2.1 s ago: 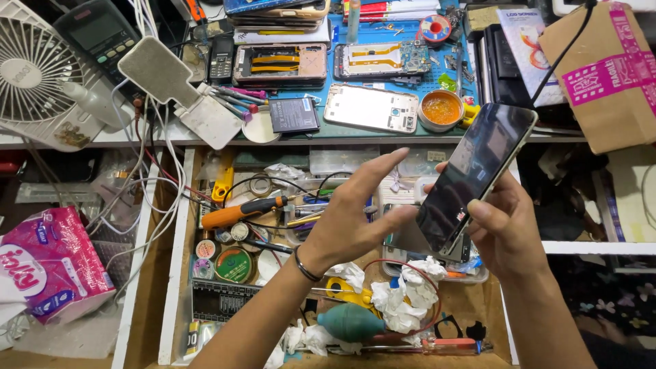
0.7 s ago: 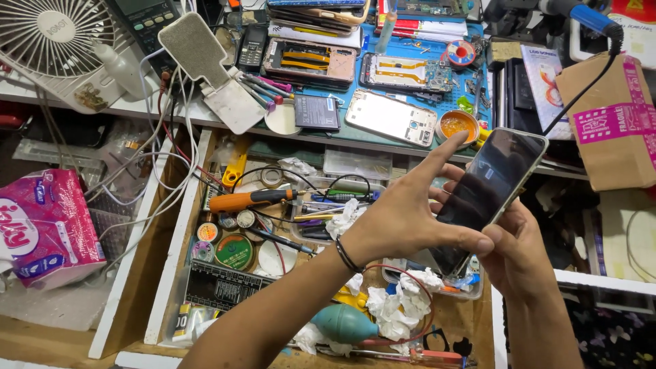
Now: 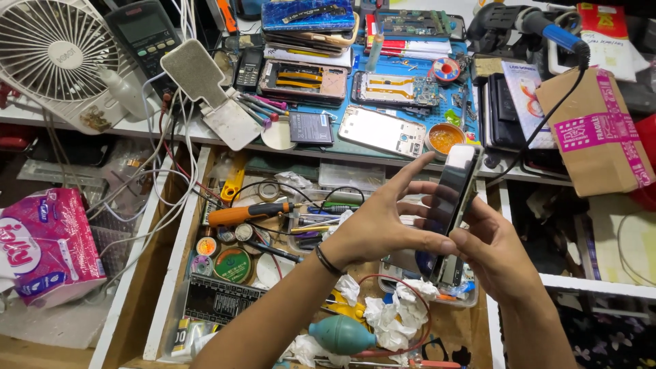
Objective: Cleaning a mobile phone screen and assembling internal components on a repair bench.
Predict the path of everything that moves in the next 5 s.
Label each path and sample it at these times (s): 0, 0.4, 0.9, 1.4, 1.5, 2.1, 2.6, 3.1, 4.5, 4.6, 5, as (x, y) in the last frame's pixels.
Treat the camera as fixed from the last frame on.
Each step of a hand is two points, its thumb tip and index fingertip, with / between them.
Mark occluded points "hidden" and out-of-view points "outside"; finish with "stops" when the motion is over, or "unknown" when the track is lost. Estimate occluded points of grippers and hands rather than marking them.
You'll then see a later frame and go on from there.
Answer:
partly disassembled smartphone with black screen: (449, 212) (447, 214) (446, 213) (446, 213) (446, 213) (446, 213) (453, 207) (476, 194) (452, 212) (450, 210) (462, 199)
left hand: (446, 248)/(438, 154) (444, 250)/(428, 157) (445, 249)/(424, 155) (446, 249)/(423, 153) (446, 249)/(422, 152) (452, 253)/(423, 149) (462, 242)/(426, 145) (445, 249)/(455, 224) (436, 277)/(445, 208) (435, 276)/(443, 205) (446, 254)/(452, 211)
right hand: (456, 234)/(435, 192) (450, 234)/(432, 191) (453, 235)/(430, 192) (453, 237)/(442, 188) (452, 236)/(445, 186) (448, 240)/(429, 198) (458, 225)/(430, 190) (499, 197)/(447, 176) (442, 254)/(433, 187) (441, 256)/(431, 189) (459, 226)/(436, 187)

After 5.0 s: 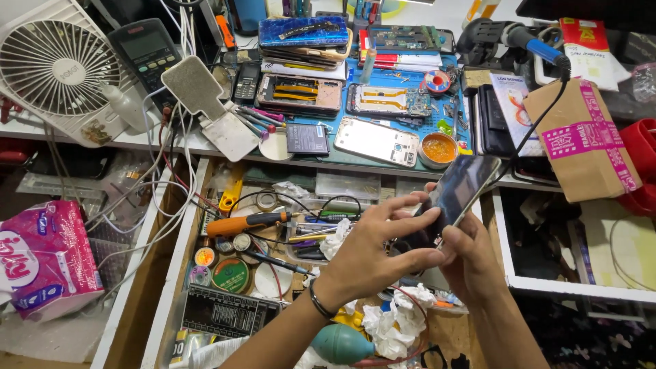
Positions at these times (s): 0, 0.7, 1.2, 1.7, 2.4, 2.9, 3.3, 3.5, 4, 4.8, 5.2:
partly disassembled smartphone with black screen: (449, 203) (459, 208) (461, 208) (459, 211) (450, 218) (445, 216) (456, 220) (459, 220) (462, 220) (461, 224) (452, 234)
left hand: (434, 256)/(440, 215) (431, 307)/(444, 243) (437, 291)/(449, 246) (407, 284)/(448, 227) (402, 302)/(435, 194) (427, 274)/(461, 227) (441, 266)/(447, 253) (445, 273)/(444, 257) (445, 286)/(443, 261) (437, 301)/(445, 275) (420, 306)/(427, 282)
right hand: (447, 229)/(426, 192) (482, 225)/(434, 189) (485, 219)/(434, 192) (491, 216)/(430, 191) (479, 216)/(413, 196) (480, 217)/(417, 204) (482, 225)/(422, 205) (484, 228)/(428, 203) (484, 233)/(440, 198) (485, 246)/(438, 198) (460, 266)/(433, 200)

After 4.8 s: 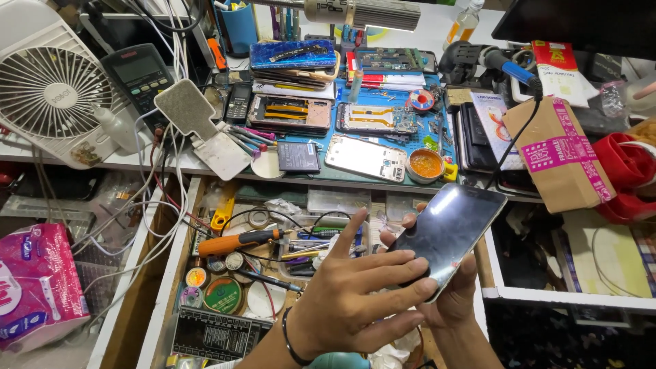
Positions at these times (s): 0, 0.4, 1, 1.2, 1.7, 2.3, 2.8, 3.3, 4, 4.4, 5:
partly disassembled smartphone with black screen: (446, 239) (438, 248) (406, 258) (408, 263) (406, 268) (395, 261) (397, 248) (448, 231) (447, 226) (446, 231) (456, 233)
left hand: (424, 315)/(432, 289) (408, 321)/(415, 296) (408, 307)/(407, 242) (418, 327)/(423, 261) (399, 309)/(425, 258) (386, 336)/(414, 216) (395, 317)/(415, 200) (428, 301)/(438, 256) (431, 274)/(429, 266) (449, 266)/(455, 254) (441, 283)/(446, 277)
right hand: (469, 259)/(424, 213) (446, 279)/(419, 215) (383, 296)/(391, 228) (380, 302)/(387, 233) (384, 322)/(387, 251) (403, 280)/(373, 234) (409, 261)/(374, 225) (460, 228)/(405, 208) (483, 224)/(416, 206) (480, 229)/(425, 216) (486, 243)/(431, 208)

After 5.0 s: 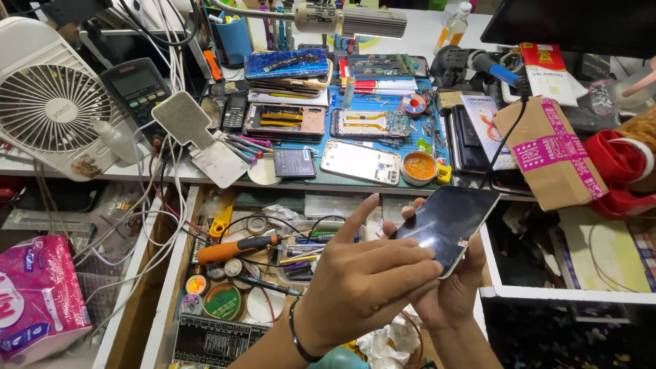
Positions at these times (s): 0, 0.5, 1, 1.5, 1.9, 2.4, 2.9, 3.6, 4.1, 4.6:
partly disassembled smartphone with black screen: (445, 230) (405, 238) (398, 244) (395, 248) (397, 250) (399, 252) (396, 248) (404, 247) (432, 230) (427, 222)
left hand: (429, 277)/(435, 273) (393, 286)/(386, 268) (388, 288)/(385, 248) (389, 290)/(388, 243) (391, 290)/(393, 241) (389, 290)/(392, 240) (390, 289)/(390, 239) (400, 298)/(404, 244) (390, 269)/(402, 221) (424, 262)/(445, 245)
right hand: (474, 239)/(423, 207) (402, 272)/(397, 213) (397, 276)/(388, 218) (394, 281)/(385, 220) (397, 284)/(386, 227) (399, 283)/(387, 223) (399, 281)/(386, 222) (409, 285)/(389, 224) (469, 233)/(415, 193) (467, 219)/(404, 215)

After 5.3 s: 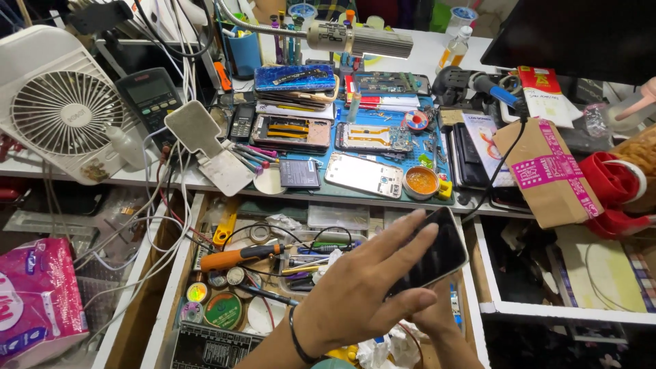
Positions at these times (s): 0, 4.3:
partly disassembled smartphone with black screen: (423, 253) (401, 286)
left hand: (430, 295)/(431, 228) (424, 305)/(428, 242)
right hand: (456, 260)/(399, 219) outside/(373, 364)

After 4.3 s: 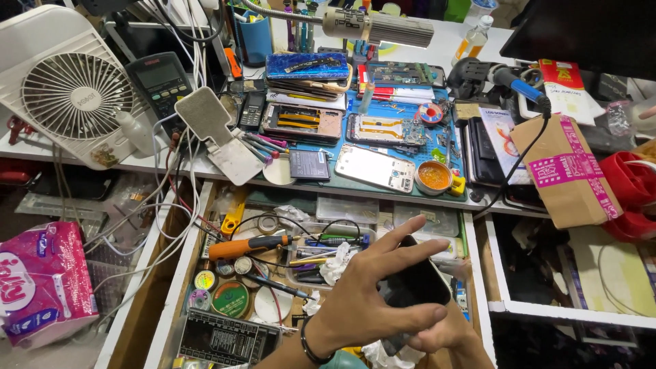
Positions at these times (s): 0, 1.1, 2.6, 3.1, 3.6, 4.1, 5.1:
partly disassembled smartphone with black screen: (412, 287) (401, 231) (405, 249) (408, 248) (414, 243) (420, 244) (425, 248)
left hand: (437, 310)/(443, 245) (400, 277)/(395, 226) (389, 231)/(401, 219) (390, 234)/(403, 220) (400, 233)/(395, 215) (407, 236)/(413, 220) (415, 249)/(417, 236)
right hand: outside/(379, 363) (389, 243)/(410, 205) (413, 236)/(407, 241) (414, 236)/(408, 241) (420, 233)/(414, 236) (426, 237)/(423, 240) (422, 236)/(422, 235)

